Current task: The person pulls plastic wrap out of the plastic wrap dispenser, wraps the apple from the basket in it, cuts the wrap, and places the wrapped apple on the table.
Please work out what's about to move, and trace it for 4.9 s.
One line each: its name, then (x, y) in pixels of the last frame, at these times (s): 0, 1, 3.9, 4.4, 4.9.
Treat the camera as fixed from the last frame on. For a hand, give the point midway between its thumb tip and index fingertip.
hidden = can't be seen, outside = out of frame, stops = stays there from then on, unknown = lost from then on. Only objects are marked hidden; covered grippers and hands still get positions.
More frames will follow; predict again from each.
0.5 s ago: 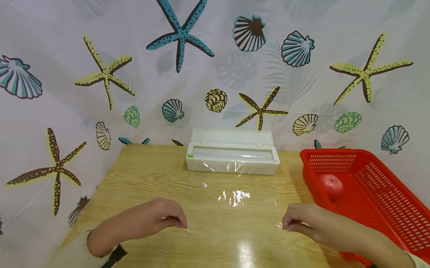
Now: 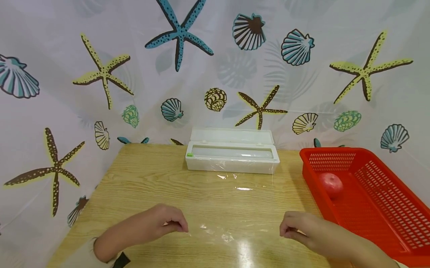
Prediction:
clear plastic wrap sheet: (234, 203) (234, 217) (233, 221) stops
left hand: (187, 228) (188, 251) outside outside outside
right hand: (281, 233) (281, 259) outside unknown

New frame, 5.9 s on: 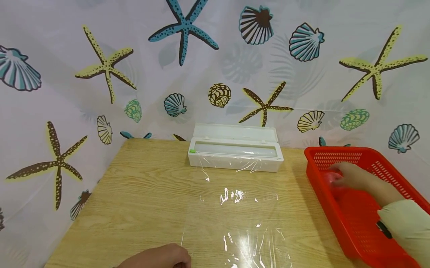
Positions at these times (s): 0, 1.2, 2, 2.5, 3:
red apple: (332, 179) (331, 178) (332, 179) (336, 174) (342, 168)
right hand: (324, 176) (322, 177) (324, 177) (329, 170) (331, 164)

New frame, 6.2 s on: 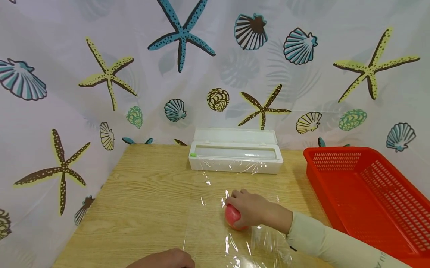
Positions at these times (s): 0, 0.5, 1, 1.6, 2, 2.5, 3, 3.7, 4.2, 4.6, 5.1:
clear plastic wrap sheet: hidden (219, 216) (220, 217) (220, 217) (221, 216) (220, 215) (222, 210) (230, 201) (233, 197) stops
right hand: (231, 210) (233, 204) (268, 236) outside outside (284, 259) (285, 240) (288, 224) (285, 206) (283, 200) (278, 193)

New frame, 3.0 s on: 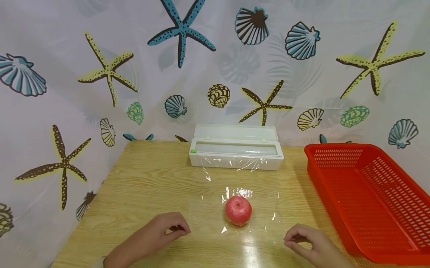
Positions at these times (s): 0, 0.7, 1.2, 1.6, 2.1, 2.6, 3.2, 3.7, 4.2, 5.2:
clear plastic wrap sheet: (222, 206) (230, 197) (233, 193) stops
left hand: (190, 230) (189, 214) (191, 200) (194, 188) (196, 182) (198, 182) (198, 188) (199, 195) (201, 197) (205, 193)
right hand: (284, 237) (288, 221) (285, 203) (283, 196) (279, 190) (276, 191) (273, 195) (270, 201) (267, 204) (276, 192)

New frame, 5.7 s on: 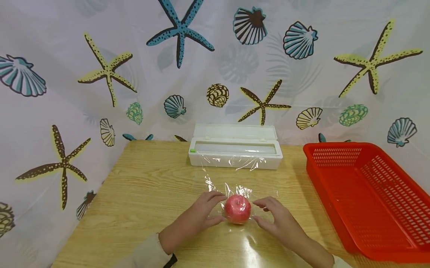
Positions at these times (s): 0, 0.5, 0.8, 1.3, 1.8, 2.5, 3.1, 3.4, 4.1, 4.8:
red apple: (237, 209) (238, 209) (237, 209) (237, 207) (236, 205) (236, 205) (237, 202) (238, 201) (238, 201) (240, 198)
clear plastic wrap sheet: (235, 191) (235, 189) (235, 189) (234, 186) (235, 184) (236, 179) stops
left hand: (227, 205) (233, 206) (235, 206) (236, 203) (236, 200) (235, 196) (234, 191) (234, 190) (233, 194) (234, 195)
right hand: (253, 208) (244, 207) (242, 207) (239, 206) (239, 203) (240, 204) (240, 200) (240, 199) stops

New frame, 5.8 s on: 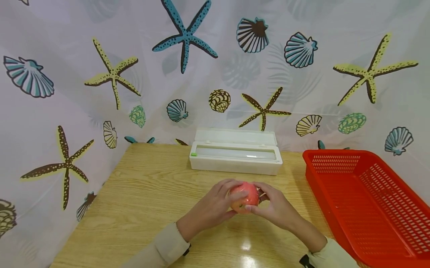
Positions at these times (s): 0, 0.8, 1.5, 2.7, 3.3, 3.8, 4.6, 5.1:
red apple: (245, 197) (243, 198) (240, 193) (241, 195) (241, 193) (244, 186) (246, 183) (243, 181)
clear plastic wrap sheet: (241, 178) (241, 178) (240, 177) (241, 182) (241, 181) (250, 181) stops
left hand: (242, 201) (244, 198) (239, 192) (238, 192) (236, 190) (240, 188) (242, 185) (238, 180)
right hand: (247, 192) (247, 188) (249, 196) (245, 193) (243, 190) (248, 180) (250, 176) (250, 182)

